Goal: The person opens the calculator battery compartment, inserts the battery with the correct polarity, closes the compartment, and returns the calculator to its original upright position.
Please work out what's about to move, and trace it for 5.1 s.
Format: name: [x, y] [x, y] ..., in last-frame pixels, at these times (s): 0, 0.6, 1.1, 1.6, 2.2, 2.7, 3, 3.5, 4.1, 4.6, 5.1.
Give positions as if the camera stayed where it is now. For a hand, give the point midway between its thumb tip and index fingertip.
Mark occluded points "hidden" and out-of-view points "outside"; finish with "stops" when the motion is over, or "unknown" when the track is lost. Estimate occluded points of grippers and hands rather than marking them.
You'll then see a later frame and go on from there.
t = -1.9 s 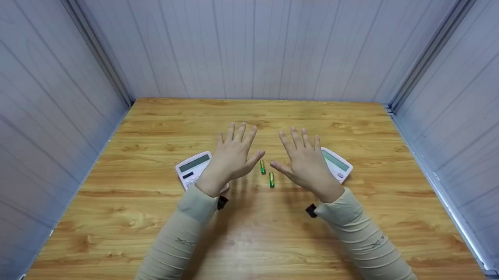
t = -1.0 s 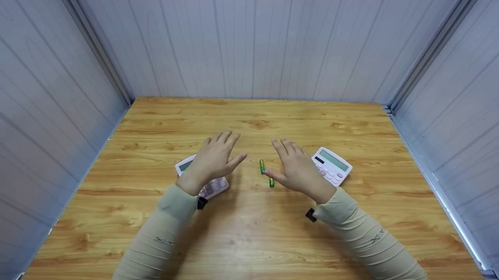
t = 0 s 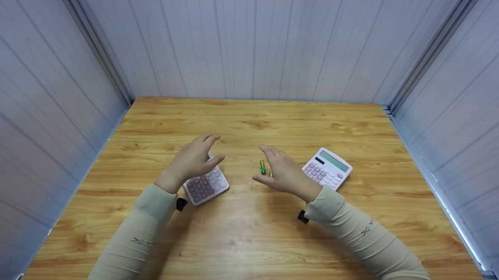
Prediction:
left hand: [220, 145] [206, 145] [197, 145] [190, 148] [183, 158] [182, 164] [184, 168] [185, 170] [182, 170] [182, 168] [185, 162]
right hand: [253, 160] [244, 162] [237, 164] [229, 168] [225, 174] [223, 180] [222, 183] [218, 188] [216, 189] [215, 187] [219, 183]

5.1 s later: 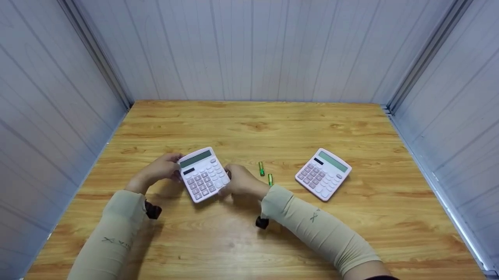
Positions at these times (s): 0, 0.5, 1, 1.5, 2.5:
pink calculator: [203, 174] [208, 170] [220, 164] [228, 157] [240, 144]
left hand: [184, 164] [187, 163] [196, 160] [204, 155] [217, 148]
right hand: [218, 185] [223, 180] [236, 170] [245, 159] [262, 137]

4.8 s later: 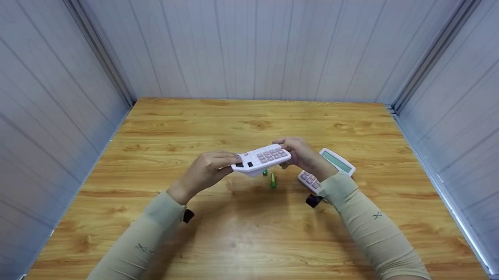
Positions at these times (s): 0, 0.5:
right hand: [274, 143] [280, 132]

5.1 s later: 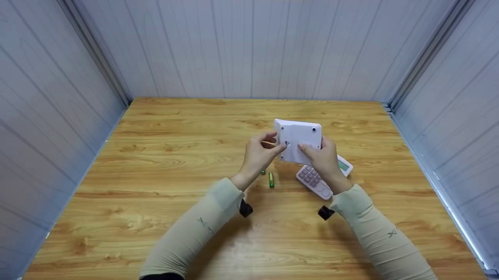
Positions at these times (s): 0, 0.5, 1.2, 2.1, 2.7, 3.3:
small pink battery cover: [281, 142] [281, 143] [280, 143] [280, 143] [274, 144] [258, 144]
left hand: [280, 138] [283, 138] [281, 139] [280, 139] [274, 140] [257, 140]

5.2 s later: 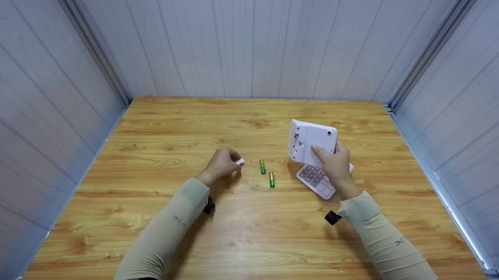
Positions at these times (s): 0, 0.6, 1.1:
left hand: [239, 162] [239, 161] [251, 155]

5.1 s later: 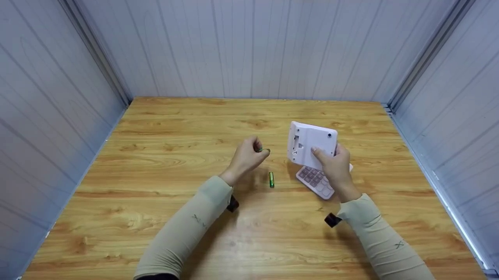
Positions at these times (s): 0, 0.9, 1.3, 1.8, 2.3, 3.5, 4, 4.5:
pink calculator: [312, 145] [311, 146] [310, 145] [308, 145] [306, 145] [306, 145] [303, 146] [301, 147]
green and gold battery: [264, 150] [274, 147] [282, 147] stops
left hand: [261, 150] [273, 149] [280, 149] [286, 149] [286, 147] [283, 144] [281, 143] [279, 145]

